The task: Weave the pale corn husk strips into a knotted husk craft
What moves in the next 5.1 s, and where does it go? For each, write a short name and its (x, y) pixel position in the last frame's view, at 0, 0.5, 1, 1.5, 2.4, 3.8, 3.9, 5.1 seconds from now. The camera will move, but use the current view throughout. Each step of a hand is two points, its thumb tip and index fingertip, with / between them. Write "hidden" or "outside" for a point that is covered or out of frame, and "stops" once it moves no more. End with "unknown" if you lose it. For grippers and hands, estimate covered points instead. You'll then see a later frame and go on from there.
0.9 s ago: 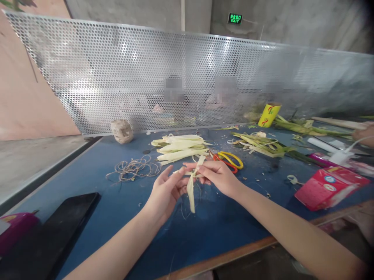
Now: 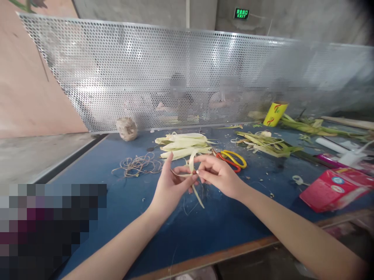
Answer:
left hand: (198, 177)/(173, 151) (197, 176)/(164, 146) (195, 171)/(169, 154) (203, 181)/(172, 153) (194, 171)/(168, 146) (196, 180)/(170, 155) (197, 181)/(174, 156) (200, 180)/(169, 147)
right hand: (198, 172)/(192, 163) (201, 171)/(196, 167) (195, 173)/(195, 173) (199, 169)/(205, 170) (194, 178)/(185, 172) (194, 170)/(200, 170) (195, 169)/(199, 171) (197, 173)/(190, 164)

